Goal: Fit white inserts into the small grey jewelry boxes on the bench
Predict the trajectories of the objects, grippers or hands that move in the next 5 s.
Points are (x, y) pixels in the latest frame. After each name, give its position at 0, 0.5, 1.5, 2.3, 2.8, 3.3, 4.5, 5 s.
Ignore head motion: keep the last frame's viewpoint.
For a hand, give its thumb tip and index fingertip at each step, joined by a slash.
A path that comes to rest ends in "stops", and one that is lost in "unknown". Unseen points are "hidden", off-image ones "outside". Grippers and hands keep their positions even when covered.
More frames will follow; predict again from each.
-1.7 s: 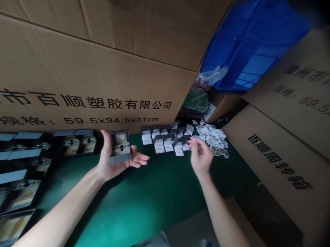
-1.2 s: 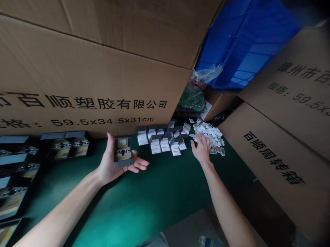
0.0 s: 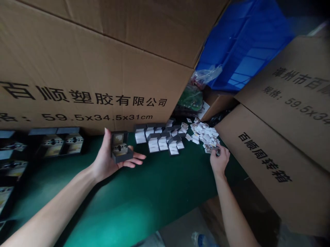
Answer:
grey hinged jewelry box: (121, 146) (122, 146) (122, 146) (114, 147) (115, 150) (113, 147) (118, 149) (118, 149)
white box insert: hidden hidden (217, 146) (144, 140) (143, 143) (138, 151) (141, 146) (142, 142)
left hand: (109, 129)/(134, 153) (110, 129)/(135, 152) (111, 129)/(135, 152) (98, 124)/(125, 143) (107, 126)/(128, 147) (102, 124)/(124, 143) (110, 126)/(127, 142) (111, 126)/(131, 139)
right hand: (215, 150)/(215, 145) (210, 148)/(209, 149) (217, 145)/(217, 143) (141, 143)/(138, 140) (141, 144)/(142, 139) (129, 157)/(132, 140) (134, 148)/(140, 138) (137, 145)/(144, 136)

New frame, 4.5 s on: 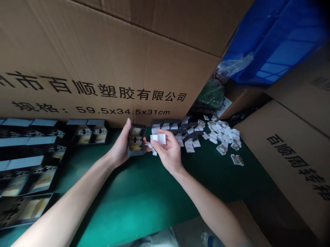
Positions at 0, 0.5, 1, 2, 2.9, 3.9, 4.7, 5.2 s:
grey hinged jewelry box: (137, 141) (136, 141) (141, 139) (151, 136) (150, 135) (147, 137) (149, 136) (150, 135)
white box insert: (158, 139) (160, 136) (156, 137) (156, 140) (152, 138) (149, 138) stops
right hand: (152, 141)/(157, 132) (155, 138)/(161, 130) (153, 141)/(158, 134) (162, 139)/(157, 135) (158, 141)/(152, 137) (154, 144)/(150, 141) (152, 146)/(150, 145) (149, 148)/(144, 138)

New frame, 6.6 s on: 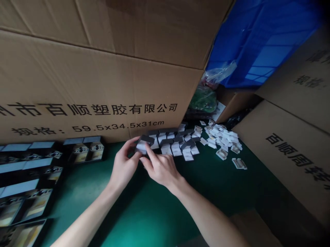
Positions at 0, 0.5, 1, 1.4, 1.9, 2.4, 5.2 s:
white box insert: (143, 146) (142, 148) (143, 149) (144, 154) (141, 152) (141, 153) hidden
right hand: (142, 159)/(145, 144) (143, 158)/(144, 146) (142, 159)/(142, 146) (143, 160)/(141, 148) (141, 161)/(141, 148) (140, 162)/(140, 149) (213, 134)/(210, 137)

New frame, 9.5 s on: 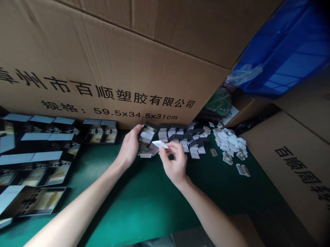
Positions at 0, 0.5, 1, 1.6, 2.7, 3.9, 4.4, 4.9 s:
grey hinged jewelry box: (147, 137) (154, 142) (158, 139) (159, 140) (161, 145) (152, 140) (148, 141) (147, 140)
white box insert: (146, 137) hidden hidden hidden hidden (152, 140) (148, 144) (147, 143)
white box insert: (160, 145) (157, 142) (156, 142) (156, 141) (160, 145) (150, 132) (144, 133) (142, 131)
left hand: (138, 124)/(147, 129) (148, 130)/(156, 132) (163, 144)/(157, 133) (163, 142)/(159, 135) (165, 141)/(164, 138) (152, 131)/(149, 131) (156, 131)/(151, 131) (153, 130)/(149, 129)
right hand: (162, 148)/(165, 147) (163, 150)/(160, 150) (165, 147)/(159, 145) (167, 146)/(162, 143) (169, 145)/(170, 135) (173, 145)/(171, 136) (165, 148)/(159, 146) (150, 154)/(149, 149)

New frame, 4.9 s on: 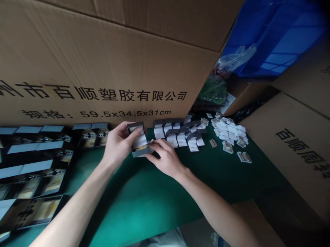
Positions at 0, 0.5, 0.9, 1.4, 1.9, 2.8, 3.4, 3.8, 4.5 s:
grey hinged jewelry box: (139, 139) (131, 131) (130, 129) (135, 132) (140, 135) (145, 132) (146, 134) stops
white box insert: (140, 142) (134, 133) (133, 131) hidden hidden hidden hidden hidden hidden
white box insert: (137, 130) (127, 123) (125, 122) hidden hidden hidden hidden hidden hidden
white box insert: hidden (142, 154) (145, 146) (150, 141) (144, 148) (148, 139) stops
left hand: (144, 128)/(141, 128) (136, 124)/(134, 121) (133, 124)/(129, 120) unknown
right hand: (146, 153)/(145, 148) (145, 156)/(143, 153) (151, 149)/(146, 146) (159, 144)/(153, 137) (154, 149)/(147, 143) (161, 144)/(153, 139) (155, 148)/(148, 141) (158, 147)/(149, 142) (155, 149)/(147, 141)

